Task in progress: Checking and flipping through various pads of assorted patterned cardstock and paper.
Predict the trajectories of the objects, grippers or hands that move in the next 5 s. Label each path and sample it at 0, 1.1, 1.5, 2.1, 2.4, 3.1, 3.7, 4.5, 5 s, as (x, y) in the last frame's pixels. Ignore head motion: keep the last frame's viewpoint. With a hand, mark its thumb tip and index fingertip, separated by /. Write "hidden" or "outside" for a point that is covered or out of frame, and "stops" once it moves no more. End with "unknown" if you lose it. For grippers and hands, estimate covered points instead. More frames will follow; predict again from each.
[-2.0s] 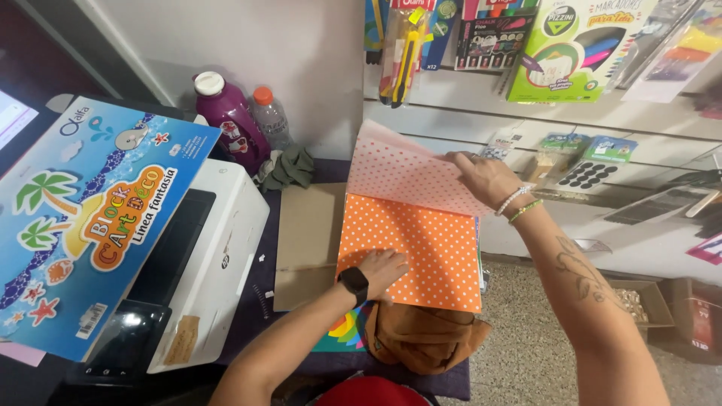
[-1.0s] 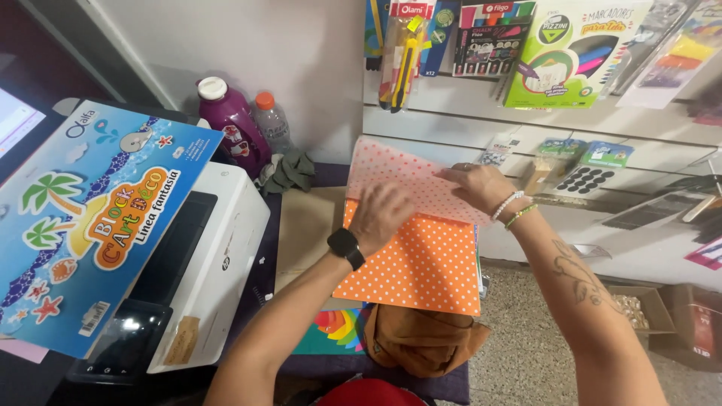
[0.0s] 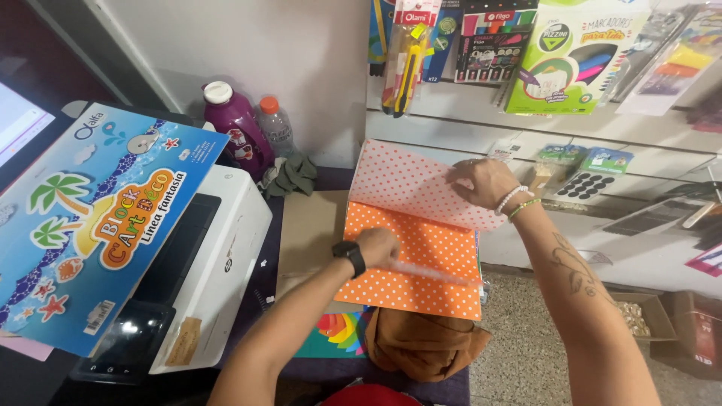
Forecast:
left hand: (399, 268)/(394, 260) (385, 293)/(385, 287) (399, 192)/(399, 188) (393, 285)/(400, 274) (382, 307)/(395, 280) (399, 191)/(400, 190) (382, 308)/(394, 278) (387, 293)/(372, 292) (403, 188)/(400, 180)
right hand: (453, 187)/(448, 181) (456, 160)/(445, 161) (437, 185)/(440, 173) (447, 164)/(451, 161) (456, 164)/(450, 166) (433, 202)/(436, 179) (452, 171)/(448, 166) (448, 168)/(445, 168) (431, 195)/(437, 178)

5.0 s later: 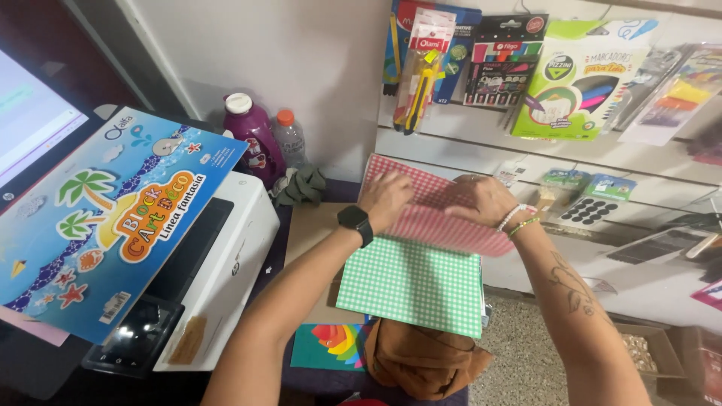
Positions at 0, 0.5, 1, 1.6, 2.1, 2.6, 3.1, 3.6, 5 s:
left hand: (412, 205)/(410, 197) (408, 244)/(414, 239) (382, 319)/(394, 291) (385, 300)/(386, 296) (417, 198)/(426, 192) (385, 322)/(395, 299) (395, 304)/(389, 300) (416, 210)/(419, 208) (397, 306)/(389, 297)
right hand: (441, 213)/(447, 197) (455, 194)/(454, 183) (456, 189)/(452, 187) (456, 190)/(451, 189) (449, 206)/(448, 196) (460, 189)/(461, 184) (458, 187)/(453, 189) (445, 216)/(450, 199) (461, 186)/(453, 190)

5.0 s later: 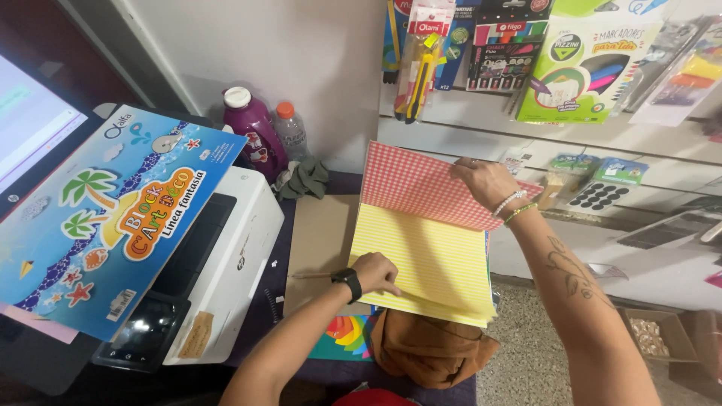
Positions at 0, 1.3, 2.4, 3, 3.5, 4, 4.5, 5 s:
left hand: (398, 296)/(391, 287) (386, 317)/(405, 286) (404, 269)/(411, 261) (393, 302)/(397, 296) (398, 290)/(401, 275) (415, 237)/(416, 236) (390, 306)/(400, 285) (406, 206)/(405, 205)
right hand: (460, 173)/(451, 177) (468, 178)/(454, 176) (464, 184)/(456, 173) (461, 181)/(452, 180) (457, 187)/(452, 182) (460, 188)/(450, 178) (460, 181)/(451, 182) (444, 213)/(447, 190)

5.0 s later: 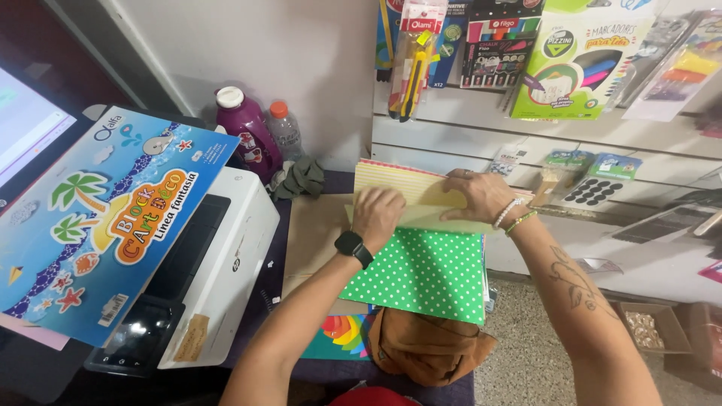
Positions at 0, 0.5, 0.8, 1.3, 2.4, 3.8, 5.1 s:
left hand: (404, 207)/(403, 205) (395, 312)/(411, 286) (398, 300)/(401, 295) (399, 294)/(398, 289) (416, 252)/(425, 249) (407, 235)/(412, 226) (402, 290)/(403, 278)
right hand: (443, 213)/(446, 191) (460, 180)/(452, 178) (462, 178)/(452, 180) (459, 178)/(451, 180) (455, 196)/(447, 188) (445, 216)/(446, 197) (458, 187)/(450, 183)

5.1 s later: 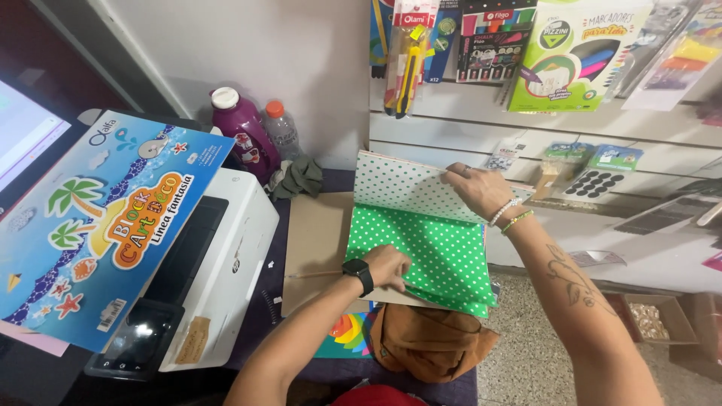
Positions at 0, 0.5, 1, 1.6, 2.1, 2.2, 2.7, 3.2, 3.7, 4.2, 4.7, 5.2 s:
blue "Línea trama" pad of patterned paper: (417, 244) (416, 248) (416, 247) (417, 247) (417, 251) (417, 250) (417, 245) (417, 242) (418, 252) (416, 253) (445, 241) (433, 232)
left hand: (402, 288)/(402, 275) (410, 211)/(416, 205) (388, 306)/(400, 288) (398, 289)/(399, 276) (409, 208)/(409, 213) (415, 226)/(417, 229) (397, 292)/(397, 290) (413, 267)/(400, 268) (352, 255)/(338, 243) (356, 262)/(350, 248) (364, 242)/(363, 229) (362, 235)/(355, 224)
right hand: (455, 183)/(447, 179) (443, 212)/(445, 193) (460, 181)/(447, 180) (458, 187)/(450, 190) (448, 208)/(444, 195) (453, 198)/(444, 190) (454, 193)/(445, 187) (454, 193)/(445, 188) (429, 328)/(423, 322) (485, 307)/(488, 296) (490, 284)/(504, 272) (474, 256)/(491, 237)

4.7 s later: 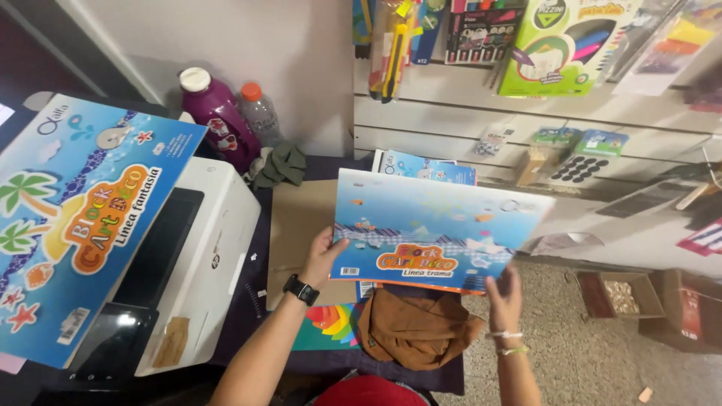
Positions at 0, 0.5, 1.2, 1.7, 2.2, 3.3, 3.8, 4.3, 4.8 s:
blue "Línea trama" pad of patterned paper: (434, 233) (422, 224) (411, 254) stops
left hand: (351, 236)/(350, 222) (350, 228)/(341, 217) (364, 278)/(347, 288) (412, 219)/(414, 211) stops
right hand: (480, 275)/(493, 263) (464, 247)/(480, 227) (414, 228)/(425, 216) (418, 225)/(435, 206) stops

